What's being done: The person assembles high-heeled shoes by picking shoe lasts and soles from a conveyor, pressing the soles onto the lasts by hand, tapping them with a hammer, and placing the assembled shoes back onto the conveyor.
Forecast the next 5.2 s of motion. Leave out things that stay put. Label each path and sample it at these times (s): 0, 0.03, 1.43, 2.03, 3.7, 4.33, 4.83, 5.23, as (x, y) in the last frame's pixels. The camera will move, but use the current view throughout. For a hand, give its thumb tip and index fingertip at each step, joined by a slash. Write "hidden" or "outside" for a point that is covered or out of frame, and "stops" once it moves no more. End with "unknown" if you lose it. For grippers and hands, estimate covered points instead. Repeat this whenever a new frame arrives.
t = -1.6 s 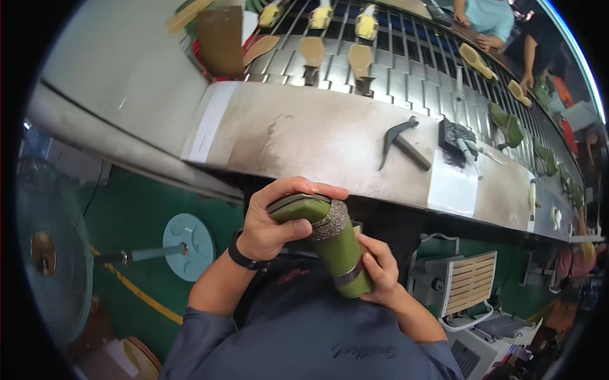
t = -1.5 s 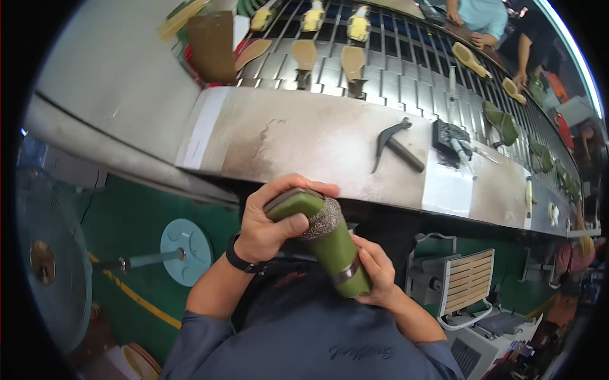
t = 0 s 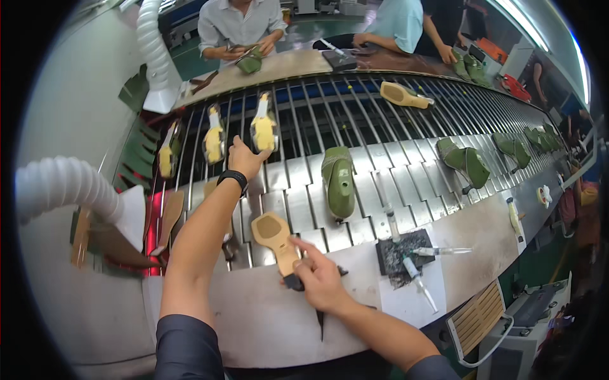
green shoe last with silver straps: (264, 128) (265, 126) (169, 373) (149, 355) outside outside outside (216, 376)
tan sole with heel: (278, 243) (279, 240) (264, 308) (311, 366) outside outside outside outside
left hand: (269, 148)/(238, 132) (272, 143)/(238, 128) (154, 349)/(143, 336) (119, 325)/(123, 302) outside/(206, 371) outside (150, 328)/(195, 322) (173, 336)/(208, 310)
right hand: (299, 255)/(294, 236) (296, 257)/(290, 242) (280, 314)/(284, 300) (347, 371)/(339, 357) outside outside (246, 377)/(238, 365) (258, 366)/(251, 351)

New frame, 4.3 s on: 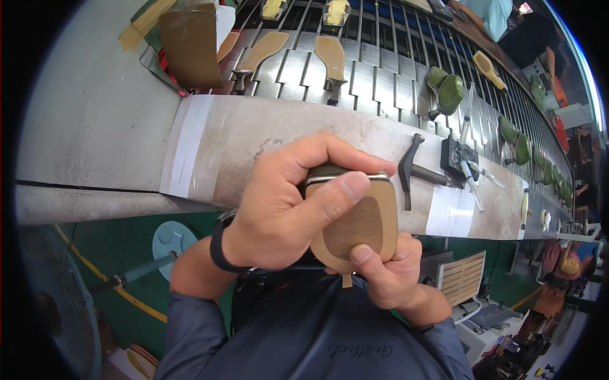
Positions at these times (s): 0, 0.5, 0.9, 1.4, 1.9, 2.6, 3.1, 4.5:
green shoe last with silver straps: (344, 179) (344, 170) (354, 174) (343, 169) (300, 205) (292, 187) (294, 176) (315, 199)
tan sole with heel: (355, 226) (382, 176) (399, 164) (362, 211) (295, 240) (269, 213) (272, 198) (332, 227)
left hand: (356, 176)/(369, 169) (327, 75)/(383, 93) (373, 88)/(402, 89) (344, 174)/(352, 146) (301, 199)/(274, 178) (268, 152)/(251, 138) (260, 132)/(247, 125) (283, 137)/(335, 153)
right hand: (351, 243)/(335, 251) (404, 174)/(372, 172) (415, 167)/(387, 161) (386, 218)/(353, 221) (295, 265)/(312, 263) (298, 237)/(314, 238) (304, 219)/(326, 223) (345, 213)/(344, 198)

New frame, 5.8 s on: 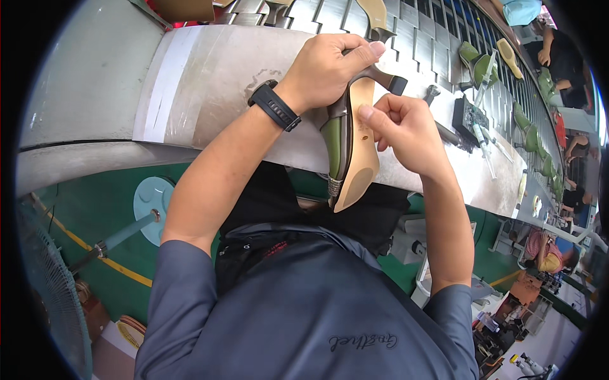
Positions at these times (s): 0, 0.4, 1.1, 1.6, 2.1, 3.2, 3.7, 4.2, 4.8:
green shoe last with silver straps: (337, 138) (336, 137) (339, 135) (345, 135) (341, 121) (345, 127) (357, 129) (363, 126) (371, 131)
tan sole with heel: (361, 142) (361, 141) (364, 140) (369, 136) (350, 143) (340, 159) (358, 154) (377, 148) (384, 142)
black cobbler's hammer: (435, 112) (435, 112) (435, 112) (435, 112) (435, 112) (435, 112) (435, 112) (432, 131) (445, 175)
left hand: (378, 46)/(371, 61) (378, 42)/(374, 58) (373, 85)/(378, 55) (377, 81)/(383, 57) (313, 133)/(288, 86) (322, 157)/(314, 147) (341, 152)/(354, 106) (360, 147)/(370, 94) (372, 151)/(409, 98)
right hand: (358, 105)/(373, 121) (355, 97)/(375, 113) (358, 103)/(372, 121) (360, 139)/(379, 132) (359, 151)/(378, 112) (350, 155)/(364, 142) (369, 151)/(383, 105) (437, 132)/(440, 112) (419, 151)/(418, 138)

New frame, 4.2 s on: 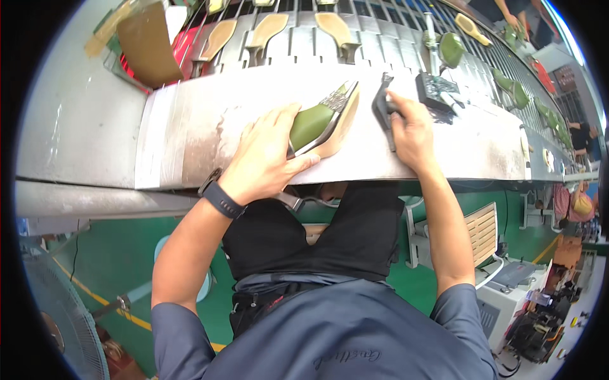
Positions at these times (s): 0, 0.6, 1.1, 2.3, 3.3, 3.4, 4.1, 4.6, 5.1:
green shoe last with silver straps: (306, 128) (315, 130) (315, 123) (312, 129) (308, 128) (307, 127) (322, 130) (304, 68) (329, 116)
tan sole with heel: (328, 144) (332, 136) (333, 134) (325, 141) (323, 146) (323, 144) (338, 137) (331, 68) (372, 111)
black cobbler's hammer: (384, 109) (389, 151) (398, 126) (352, 186) (336, 195) (336, 193) (408, 98) (396, 112) (471, 170)
left hand: (312, 150)/(301, 97) (326, 150)/(341, 85) (322, 158)/(341, 87) (318, 152)/(330, 81) (317, 126)/(318, 102) (315, 125)/(316, 103) (342, 136)/(330, 101) (346, 99)/(344, 17) (385, 135)/(382, 56)
right hand: (396, 112)/(390, 90) (367, 131)/(364, 119) (363, 120)/(365, 102) (325, 170)/(330, 147) (306, 185)/(304, 157) (306, 185)/(303, 153) (375, 86)/(375, 81) (377, 98)/(371, 96) (436, 209)/(432, 137)

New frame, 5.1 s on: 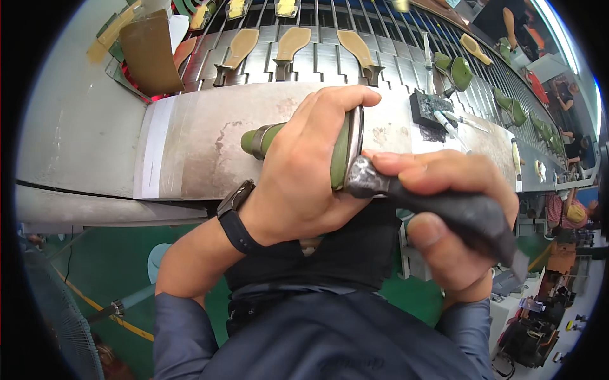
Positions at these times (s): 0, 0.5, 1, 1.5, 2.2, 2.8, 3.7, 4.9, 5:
green shoe last with silver straps: (319, 147) (277, 178) (271, 151) (270, 154) (273, 154) (277, 152) (293, 164) (265, 135) (247, 111)
tan sole with heel: (360, 142) (310, 193) (302, 168) (302, 161) (310, 158) (313, 161) (330, 172) (276, 170) (240, 144)
black cobbler's hammer: (447, 209) (391, 202) (368, 189) (367, 151) (366, 249) (376, 188) (360, 119) (373, 135) (382, 145)
left hand: (372, 164)/(372, 89) (342, 237)/(287, 191) (317, 196)/(291, 158) (315, 196)/(288, 162) (303, 185)/(293, 161) (315, 192)/(301, 168) (324, 202)/(321, 184) (265, 199)/(228, 158) (193, 179)/(197, 141)
right hand: (409, 248)/(413, 175) (355, 209)/(348, 186) (344, 179)/(338, 170) (326, 162)/(317, 149) (325, 240)/(321, 222) (344, 180)/(338, 168) (326, 98)/(324, 108) (379, 136)/(368, 110) (377, 159)/(371, 126)

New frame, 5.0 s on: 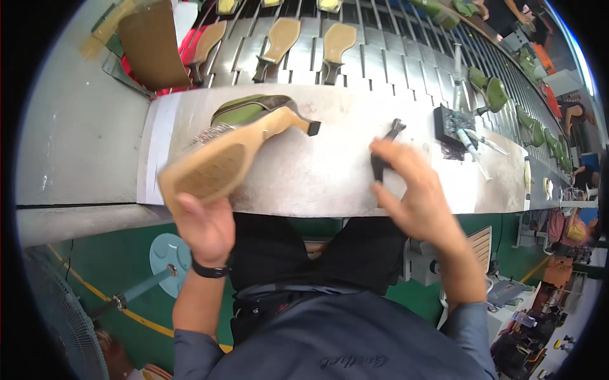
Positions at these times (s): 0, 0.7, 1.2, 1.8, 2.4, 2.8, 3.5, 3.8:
green shoe last with silver straps: (238, 122) (423, 54) (422, 63) stops
tan sole with heel: (233, 152) (404, 63) (404, 71) stops
tan sole with heel: (336, 46) (336, 46) (353, 36) outside stops
tan sole with heel: (278, 42) (278, 42) (278, 42) (283, 45) (330, 69) (327, 71) (316, 112) (379, 120)
green shoe last with silver straps: (269, 2) (269, 2) (269, 2) (269, 2) (269, 2) outside (254, 138) (233, 168)
left hand: (180, 201)/(184, 156) (296, 153)/(299, 150) (356, 62)/(343, 51) (274, 69)/(263, 49) (292, 14)/outside (283, 2)/outside (213, 198)/(191, 154) (189, 184)/(174, 162)
right hand: (379, 180)/(376, 144) (424, 52)/(428, 49) (375, 85)/(384, 68) (359, 96)/(360, 81) (337, 100)/(335, 91) (332, 98)/(331, 95) (319, 147)/(339, 114) (359, 156)/(375, 123)

